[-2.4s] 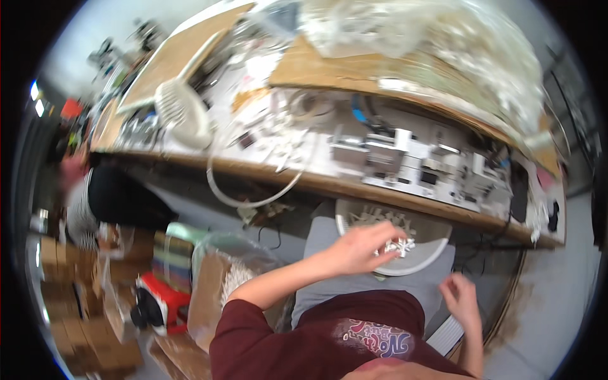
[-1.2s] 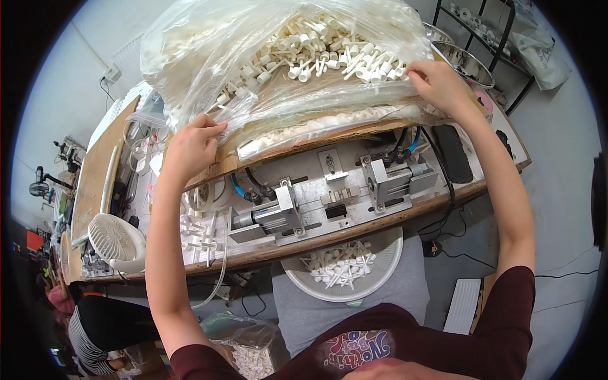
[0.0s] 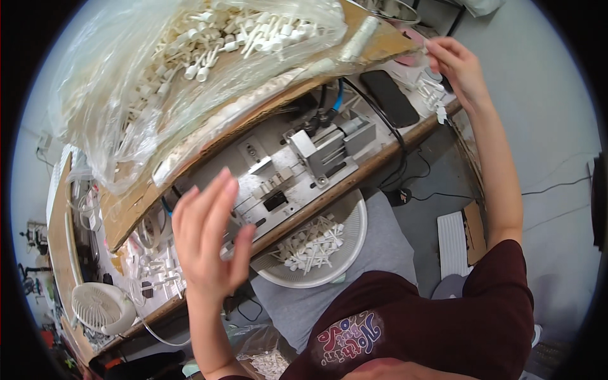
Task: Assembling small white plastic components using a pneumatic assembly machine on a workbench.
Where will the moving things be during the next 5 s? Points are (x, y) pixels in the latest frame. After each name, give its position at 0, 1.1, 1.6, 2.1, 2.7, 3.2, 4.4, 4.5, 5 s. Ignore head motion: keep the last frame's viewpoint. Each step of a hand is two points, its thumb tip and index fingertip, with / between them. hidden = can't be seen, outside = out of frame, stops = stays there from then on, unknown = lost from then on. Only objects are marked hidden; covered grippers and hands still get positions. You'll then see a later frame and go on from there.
white plastic stem with cap: hidden (318, 250) (300, 254) (301, 255) (271, 221) (265, 200) (251, 247) (251, 247) hidden
small white plastic tip: hidden hidden hidden hidden hidden hidden (320, 195) (318, 197) (287, 252)
left hand: (245, 221)/(235, 181) (335, 269)/(330, 249) (317, 288)/(311, 273) (311, 278)/(307, 264) (293, 248)/(284, 232) (295, 225)/(286, 213) (174, 288)/(162, 292) (174, 285)/(160, 289) (216, 281)/(230, 283)
right hand: (429, 43)/(424, 42) (330, 211)/(322, 208) (301, 218)/(299, 228) (294, 239)/(297, 241) (229, 48)/(226, 48) (205, 65)/(207, 59) (320, 188)/(321, 182) (320, 191)/(321, 184) (297, 253)/(288, 244)

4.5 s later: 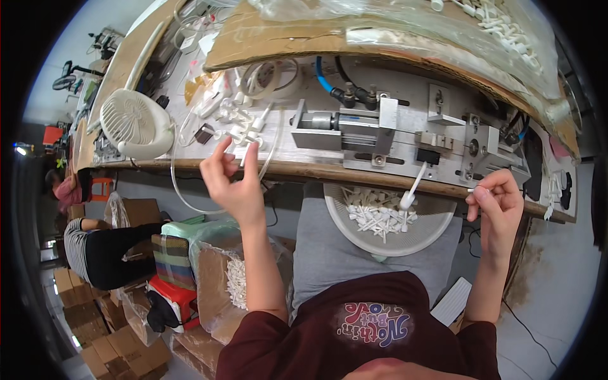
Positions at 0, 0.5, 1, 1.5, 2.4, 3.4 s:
small white plastic tip: (470, 191) (414, 211) (396, 226) (405, 219) hidden hidden
white plastic stem with cap: hidden (347, 190) (385, 223) (388, 217) (418, 170) (424, 181)
left hand: (254, 146)/(235, 140) (330, 180)/(335, 192) (387, 191)/(366, 218) (387, 189)/(368, 217) (399, 201)/(411, 166) (405, 211)/(417, 197)
right hand: (477, 188)/(481, 184) (422, 219)/(422, 205) (397, 236)/(402, 226) (403, 229)/(409, 219) (459, 108)/(452, 93) (502, 46)/(484, 16)

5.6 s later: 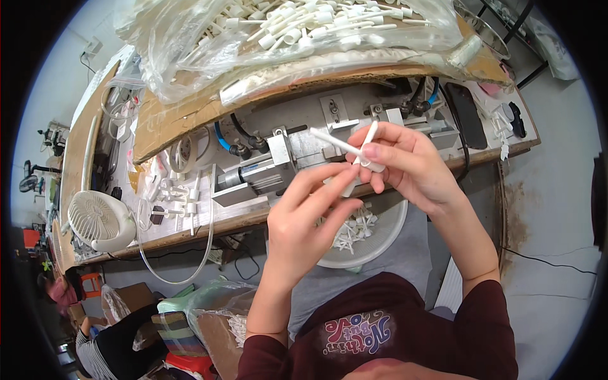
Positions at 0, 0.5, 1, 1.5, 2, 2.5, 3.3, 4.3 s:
white plastic stem with cap: (360, 159) (338, 151) (338, 149) (338, 215) hidden hidden hidden hidden
white plastic stem with cap: (344, 146) (372, 134) (395, 149) (343, 164) (336, 144) (338, 181) hidden hidden
white plastic stem with cap: hidden hidden hidden hidden (296, 40) (297, 33) (342, 140) (336, 150)
white plastic stem with cap: hidden hidden hidden hidden hidden hidden (372, 24) (365, 191)
white plastic stem with cap: hidden hidden hidden hidden hidden hidden (395, 28) (400, 178)
left hand: (350, 198)/(352, 169) (346, 194)/(348, 176) (346, 192)/(347, 173) (293, 58)/(289, 38) (301, 43)/(301, 31) (325, 45)/(310, 31) (341, 176)/(350, 146) (352, 200)/(354, 172)
right hand: (371, 150)/(352, 143) (394, 150)/(383, 136) (392, 184)/(392, 153) (364, 198)/(357, 182) (357, 191)/(351, 180) (359, 94)/(361, 79) (375, 31)/(370, 16) (393, 194)/(389, 174)

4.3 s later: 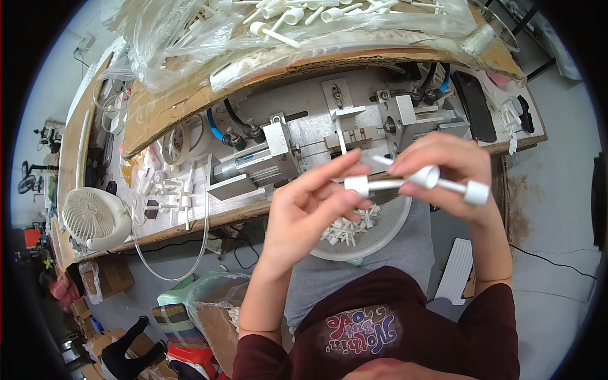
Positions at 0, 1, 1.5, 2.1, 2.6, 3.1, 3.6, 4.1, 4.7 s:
white plastic stem with cap: (372, 184) (343, 145) hidden hidden hidden hidden hidden hidden hidden
white plastic stem with cap: (411, 172) (391, 167) (343, 139) (342, 136) hidden hidden hidden hidden hidden
white plastic stem with cap: (462, 189) (421, 218) (437, 187) (397, 160) (340, 134) (341, 134) hidden hidden hidden
white plastic stem with cap: (274, 34) (274, 34) (274, 34) (274, 34) (274, 34) (282, 20) (321, 118) (342, 134) hidden
left hand: (358, 195)/(360, 163) (371, 196)/(365, 167) (350, 186)/(351, 166) (346, 178)/(346, 154) (246, 34)/(252, 12) (276, 32)/(277, 13) (324, 157)/(319, 125) (349, 184)/(350, 165) (375, 193)/(346, 140)
right hand: (403, 189)/(400, 167) (396, 194)/(389, 164) (401, 176)/(399, 145) (390, 196)/(396, 168) (357, 183)/(353, 171) (351, 178)/(354, 162) outside outside (355, 130)/(356, 121)

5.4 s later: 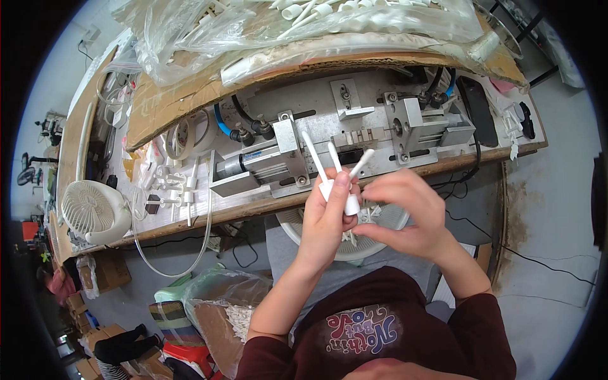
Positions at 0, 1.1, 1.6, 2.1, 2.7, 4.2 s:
white plastic stem with cap: (358, 167) (347, 133) hidden hidden hidden hidden
white plastic stem with cap: (342, 179) hidden (341, 185) (347, 133) hidden hidden
white plastic stem with cap: (319, 168) (288, 196) (319, 182) (317, 190) (327, 163) hidden
left hand: (340, 174)/(355, 177) (308, 207)/(318, 205) (325, 194)/(340, 193) (329, 218)/(309, 168) (337, 199)/(333, 176) (356, 189)/(357, 170)
right hand: (361, 224)/(371, 189) (364, 188)/(361, 175) (368, 219)/(361, 195) (368, 185)/(369, 178) (334, 18)/(326, 2) (417, 141)/(415, 131)

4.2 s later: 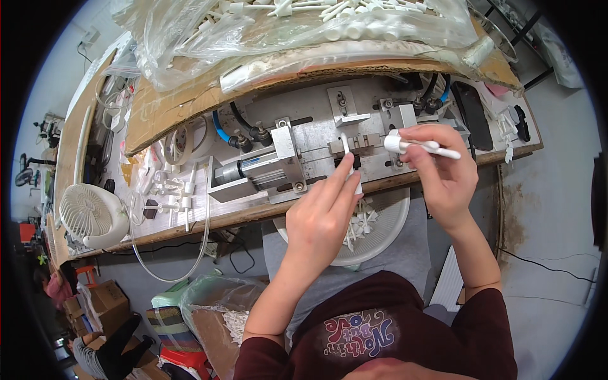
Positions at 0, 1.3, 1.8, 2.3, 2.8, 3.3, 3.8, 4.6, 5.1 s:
white plastic stem with cap: (410, 143) (346, 144) (350, 167) hidden hidden hidden hidden hidden hidden
white plastic stem with cap: (432, 150) (410, 189) (368, 176) (344, 140) (347, 154) hidden hidden hidden hidden
white plastic stem with cap: hidden hidden hidden hidden (365, 12) (330, 136) (345, 140) (353, 184) hidden
white plastic stem with cap: hidden hidden hidden hidden hidden hidden hidden (358, 35) (355, 150)
left hand: (353, 195)/(354, 176) (353, 190)/(352, 167) (368, 214)/(368, 189) (355, 186)/(354, 171) (351, 184)/(336, 156) (342, 176)/(335, 146) (354, 188)/(353, 171) (340, 147)/(332, 119) (360, 188)/(358, 158)
right hand: (413, 147)/(410, 137) (409, 170)/(411, 145) (402, 96)/(398, 77) (387, 25)/(368, 12) (391, 15)/(379, 6) (361, 37)/(338, 10) (349, 32)/(344, 24) (376, 35)/(369, 22) (401, 131)/(389, 113)

